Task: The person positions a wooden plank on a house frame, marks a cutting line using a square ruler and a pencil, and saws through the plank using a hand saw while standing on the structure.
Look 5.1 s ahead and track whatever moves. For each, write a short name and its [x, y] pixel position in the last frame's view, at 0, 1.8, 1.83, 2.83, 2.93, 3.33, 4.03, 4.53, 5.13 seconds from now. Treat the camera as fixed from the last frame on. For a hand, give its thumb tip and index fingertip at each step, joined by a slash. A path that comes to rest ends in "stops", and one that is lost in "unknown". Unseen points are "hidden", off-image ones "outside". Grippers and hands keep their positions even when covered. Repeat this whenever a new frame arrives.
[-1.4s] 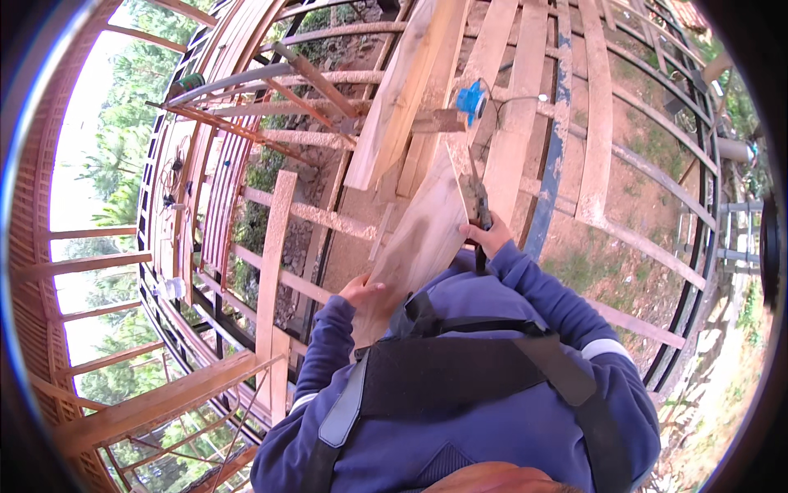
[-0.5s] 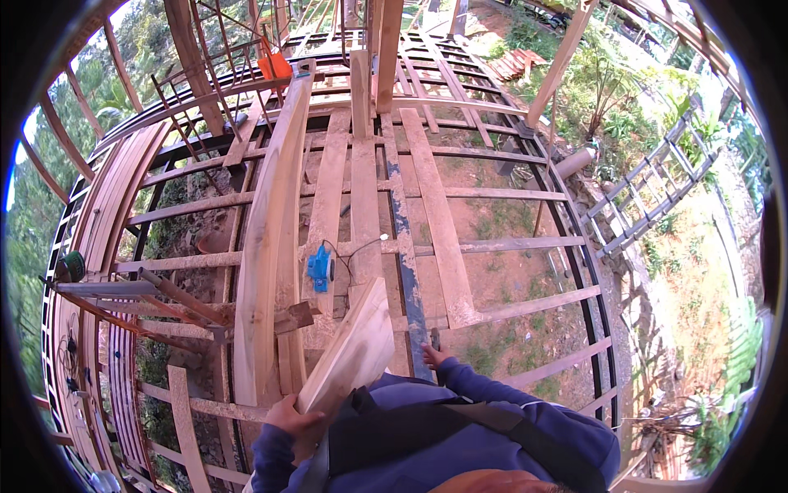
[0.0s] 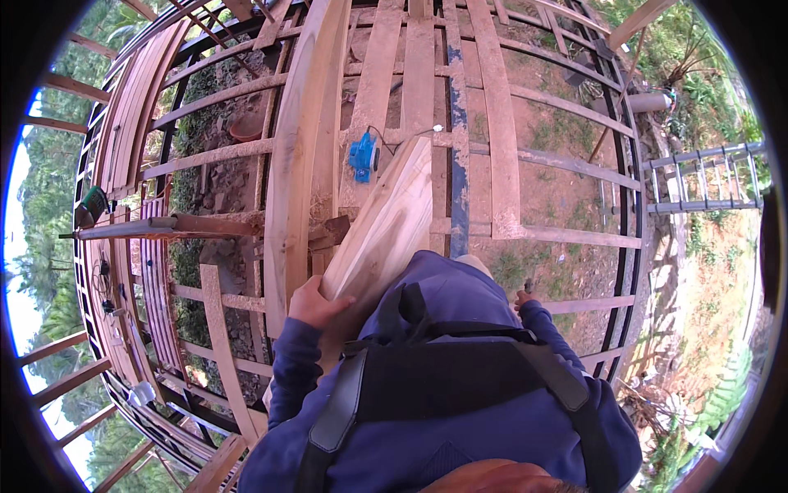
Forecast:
short angle-cut wooden plank: [382, 234] [406, 14] [409, 10] [374, 47] [369, 47] [381, 55] stops
long wooden plank: [293, 160] [293, 160] [293, 160] [293, 160] [293, 160] [293, 160] [293, 160] [293, 160] [321, 72]
hand saw: [527, 288] outside outside [435, 26] [435, 26] [435, 27] [439, 18] outside outside
left hand: [351, 301]/[325, 289] [390, 3]/[364, 4] [391, 0]/[365, 1] [377, 32]/[363, 34] [374, 33]/[361, 34] [407, 57]/[406, 62] [363, 127]/[359, 130] [310, 190]/[324, 204] [261, 186]/[292, 201]
right hand: [514, 291]/[515, 293] outside outside [436, 29]/[430, 29] [436, 27]/[431, 27] [436, 30]/[432, 31] [435, 22]/[436, 25] outside outside

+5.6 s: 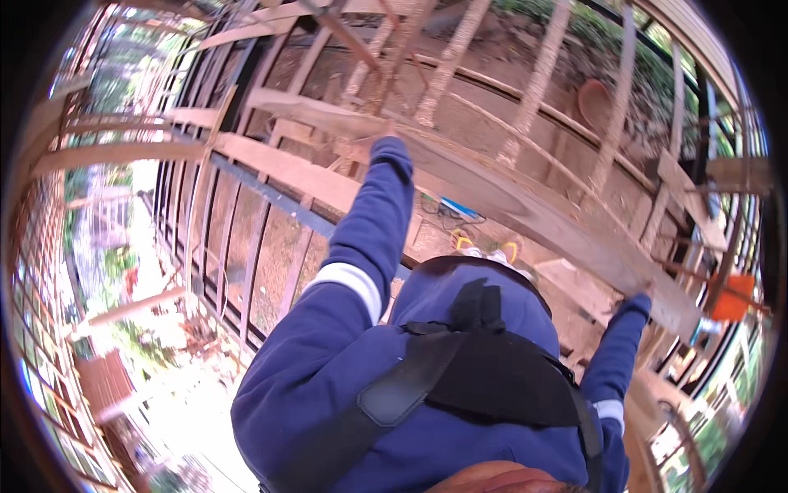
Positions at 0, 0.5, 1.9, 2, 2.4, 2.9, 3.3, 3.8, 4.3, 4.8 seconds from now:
long wooden plank: [486, 191] [466, 191] [480, 183] [474, 183] [494, 208] [534, 247] [536, 241] [494, 196] [500, 188] [487, 165]
hand saw: [619, 308] [616, 315] hidden hidden [598, 323] [594, 315] [591, 309] hidden hidden hidden
left hand: [389, 121]/[364, 140] [382, 148]/[355, 170] [393, 146]/[394, 148] [389, 149]/[390, 150] [386, 155]/[386, 159] [495, 195]/[492, 176] [492, 226]/[532, 192] [500, 221]/[541, 179] [496, 210]/[524, 177] [493, 234]/[502, 206]
right hand: [657, 270]/[641, 271] [648, 294]/[635, 292] [645, 308]/[636, 301] [641, 308]/[631, 301] [633, 319]/[619, 306] [632, 313]/[620, 300] [632, 301]/[617, 289] [645, 264]/[635, 262] [656, 248]/[649, 247] [664, 234]/[660, 233]

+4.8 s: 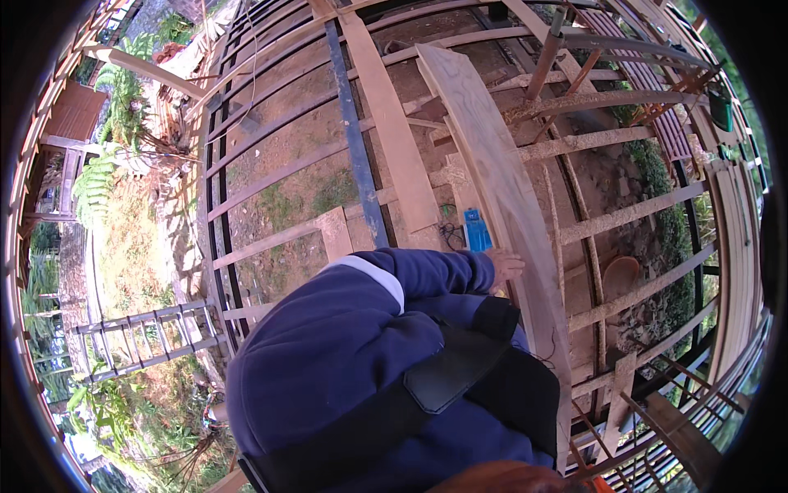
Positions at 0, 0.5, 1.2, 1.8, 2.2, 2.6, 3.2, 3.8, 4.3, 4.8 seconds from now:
long wooden plank: [523, 234] [524, 194] [524, 194] [499, 206] [492, 216] [486, 213] [481, 200] [483, 192] [483, 168] [488, 178]
hand saw: hidden [608, 401] [503, 124] [512, 124] [515, 141] [512, 147] [510, 143] [500, 149] [408, 54] [411, 4]
left hand: [494, 284]/[519, 273] [338, 263]/[339, 263] [342, 176]/[342, 175] [428, 43]/[436, 45] [468, 67]/[475, 76] [469, 71]/[471, 81] [469, 76]/[471, 80] [441, 60]/[456, 65] [413, 60]/[426, 64] [412, 65]/[420, 71]
right hand: [591, 400]/[588, 396] [615, 361]/[618, 361] [479, 147]/[483, 135] [467, 134]/[476, 132] [472, 143]/[476, 146] [472, 146]/[477, 150] [473, 139]/[478, 143] [466, 139]/[474, 143] [380, 53]/[398, 62] [393, 4]/[411, 7]

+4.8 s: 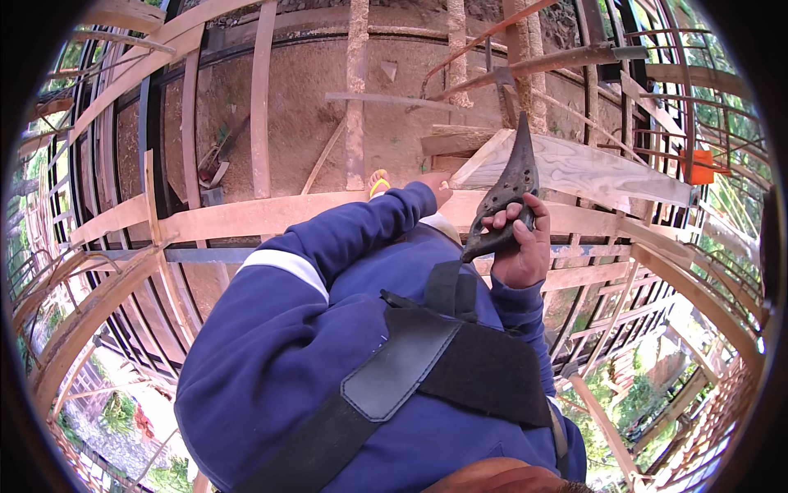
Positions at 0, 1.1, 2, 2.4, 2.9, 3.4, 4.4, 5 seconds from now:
hand saw: [513, 187] [543, 212] hidden hidden hidden [506, 299] [573, 302] [667, 239]
left hand: [453, 190]/[452, 179] [449, 178]/[448, 171] outside [584, 492]/[582, 480] [512, 217]/[521, 188] [490, 139]/[469, 109] [632, 173]/[642, 158] [665, 185]/[669, 173]
right hand: [519, 223]/[529, 194] [534, 244]/[550, 224] [445, 303]/[446, 302] [455, 302]/[453, 302] [461, 321]/[458, 322] [503, 312]/[505, 312] [569, 308]/[569, 306] [660, 259]/[668, 255]

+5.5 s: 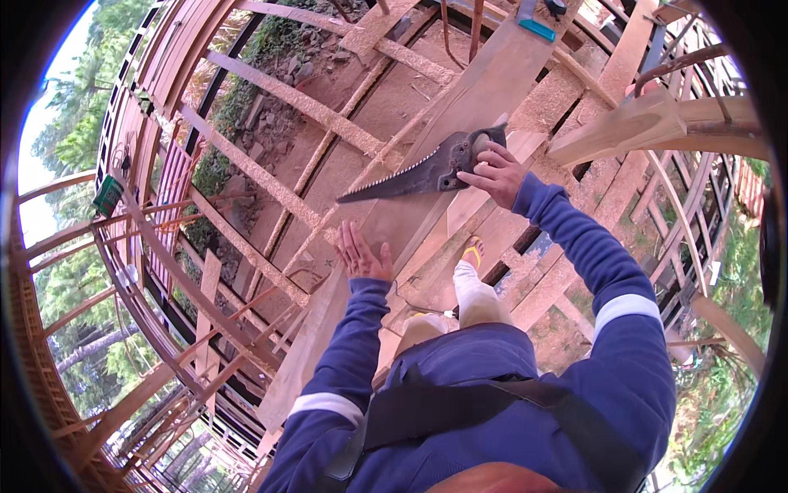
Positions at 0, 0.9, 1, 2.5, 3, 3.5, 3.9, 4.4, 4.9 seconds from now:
short angle-cut wooden plank: [474, 200] [476, 187] [470, 194] [507, 247] [460, 353] [528, 327] [484, 379] [377, 381] [331, 392]
left hand: [386, 244]/[352, 223] [381, 246]/[347, 224] [378, 247]/[343, 226] [405, 267]/[382, 240] [457, 331]/[459, 333] [490, 371]/[487, 334] [375, 454]/[342, 434] [367, 446]/[344, 427] [325, 441]/[310, 427]
right hand: [486, 179]/[463, 169] [436, 231]/[456, 234] [437, 228]/[451, 232] [516, 280]/[505, 279] [462, 410]/[456, 406] [462, 408]/[471, 381] [643, 398]/[624, 352] [385, 335]/[370, 325] [324, 366]/[322, 353]

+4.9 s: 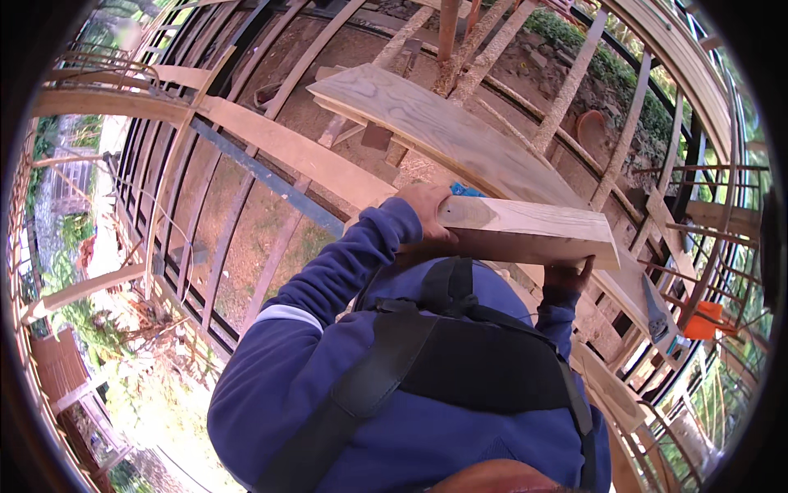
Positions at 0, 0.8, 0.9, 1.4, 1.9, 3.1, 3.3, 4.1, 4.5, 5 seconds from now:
short angle-cut wooden plank: [511, 232] [506, 168] [499, 165] [471, 151] [415, 126] [372, 96] [369, 96] stops
left hand: [455, 240]/[449, 200] [449, 132]/[451, 102] [434, 117]/[428, 87] [333, 116]/[342, 128] [361, 121]/[368, 127] [324, 96]/[311, 95] [320, 97]/[316, 97] [315, 91]/[314, 92] stops
right hand: [594, 256]/[579, 238] [556, 209]/[548, 220] [552, 213]/[547, 225] [567, 202]/[601, 178] [456, 166]/[469, 106] [413, 130]/[412, 89] [409, 129]/[407, 90] [425, 115]/[411, 94] stops

